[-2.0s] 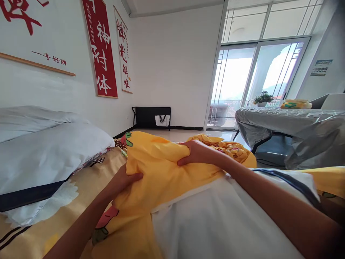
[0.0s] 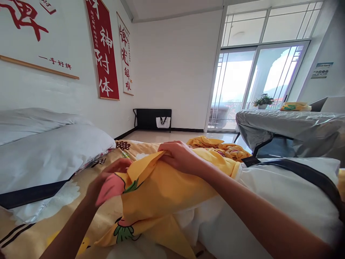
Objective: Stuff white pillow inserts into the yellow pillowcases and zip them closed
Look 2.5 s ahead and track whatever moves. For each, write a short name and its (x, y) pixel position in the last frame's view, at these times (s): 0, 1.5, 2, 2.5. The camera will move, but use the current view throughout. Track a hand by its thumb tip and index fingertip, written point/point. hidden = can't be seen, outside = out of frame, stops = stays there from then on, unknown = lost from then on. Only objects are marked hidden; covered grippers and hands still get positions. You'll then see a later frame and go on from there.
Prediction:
white pillow insert with navy stripe: (248, 205) (250, 206) (251, 205) (255, 208)
right hand: (160, 156)/(161, 159) (157, 153)/(155, 143) (141, 153)/(156, 159) (158, 155)/(159, 152)

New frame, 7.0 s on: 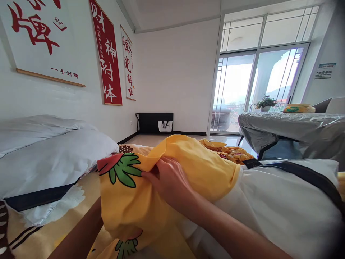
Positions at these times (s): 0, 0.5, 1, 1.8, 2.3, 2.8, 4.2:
yellow pillowcase with rabbit and carrot print: (159, 198) (161, 201) (164, 194) (167, 190) (166, 194) (176, 193) (171, 201)
right hand: (145, 172)/(152, 175) (147, 174)/(158, 176) (152, 160)/(149, 165) (172, 144)/(171, 151) (157, 162)/(151, 156) (159, 159)/(146, 161) (153, 179)/(153, 179)

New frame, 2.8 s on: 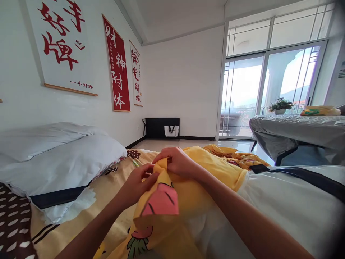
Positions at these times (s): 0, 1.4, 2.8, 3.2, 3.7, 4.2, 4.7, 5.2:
yellow pillowcase with rabbit and carrot print: (183, 198) (179, 204) (172, 199) (173, 203) (175, 193) (171, 184) (164, 189) (166, 189)
white pillow insert with navy stripe: (264, 209) (268, 210) (264, 207) (264, 210) (271, 209) (256, 213) (241, 215) (245, 214)
left hand: (159, 171)/(161, 169) (156, 159)/(150, 170) (143, 171)/(143, 171) (155, 168)/(156, 164) (142, 160)/(145, 156) (138, 148)/(139, 146) (139, 140)/(140, 145) (141, 157)/(138, 148)
right hand: (166, 164)/(154, 165) (161, 182)/(161, 183) (159, 167)/(167, 168) (161, 167)/(168, 168) (174, 146)/(182, 153) (179, 131)/(184, 137) (179, 149)/(190, 153) (184, 145)/(186, 149)

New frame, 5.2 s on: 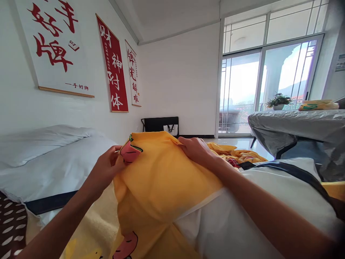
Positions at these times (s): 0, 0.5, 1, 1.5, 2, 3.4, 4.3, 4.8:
yellow pillowcase with rabbit and carrot print: (162, 191) (160, 189) (158, 191) (146, 184) (152, 197) (153, 219) (142, 186) (145, 186)
white pillow insert with navy stripe: (243, 216) (241, 217) (236, 219) (229, 214) (215, 209) (211, 204) (210, 209) (214, 213)
left hand: (134, 159)/(132, 150) (142, 148)/(138, 148) (138, 149)/(134, 146) (122, 139)/(121, 137) (136, 145)/(139, 144) (192, 193)/(188, 195) (178, 169)/(181, 167) (185, 169)/(182, 168)
right hand: (180, 144)/(183, 149) (186, 143)/(185, 145) (195, 157)/(194, 155) (200, 153)/(206, 153) (197, 174)/(193, 168) (203, 246)/(198, 240) (186, 193)/(182, 185) (182, 199)/(177, 194)

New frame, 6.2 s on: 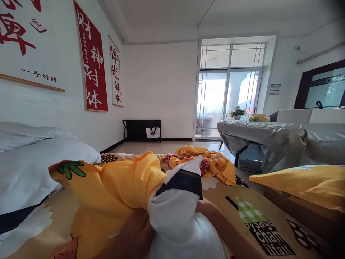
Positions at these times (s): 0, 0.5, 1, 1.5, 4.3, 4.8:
yellow pillowcase with rabbit and carrot print: (116, 191) (169, 126) (173, 181) (169, 175) hidden hidden
white pillow insert with navy stripe: (178, 212) (139, 172) (154, 216) (169, 205) hidden (164, 231)
right hand: (183, 207)/(175, 194) (156, 162)/(148, 159) (169, 239)/(158, 211) (185, 203)/(178, 182) unknown

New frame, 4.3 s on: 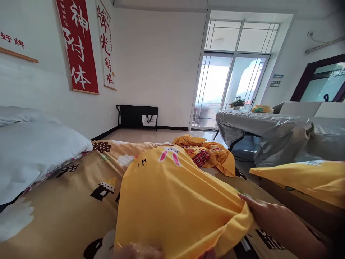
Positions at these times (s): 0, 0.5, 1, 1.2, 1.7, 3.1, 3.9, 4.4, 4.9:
yellow pillowcase with rabbit and carrot print: hidden hidden (170, 191) (164, 173) (166, 176) (164, 164) stops
white pillow insert with navy stripe: hidden (172, 248) (172, 248) (172, 248) (172, 248) (176, 215) (166, 170) (165, 176) (166, 201)

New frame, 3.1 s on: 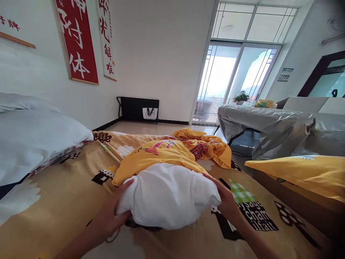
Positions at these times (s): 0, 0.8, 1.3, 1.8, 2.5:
white pillow insert with navy stripe: (168, 196) (161, 156) (159, 161) (160, 184) (156, 185)
left hand: (129, 210)/(130, 179) (125, 147)/(125, 145) (133, 155)/(131, 160) (157, 184)/(158, 189) (154, 173)/(148, 181)
right hand: (205, 190)/(199, 178) (192, 151)/(192, 150) (192, 154)/(190, 156) (165, 170)/(167, 178) (160, 181)/(172, 184)

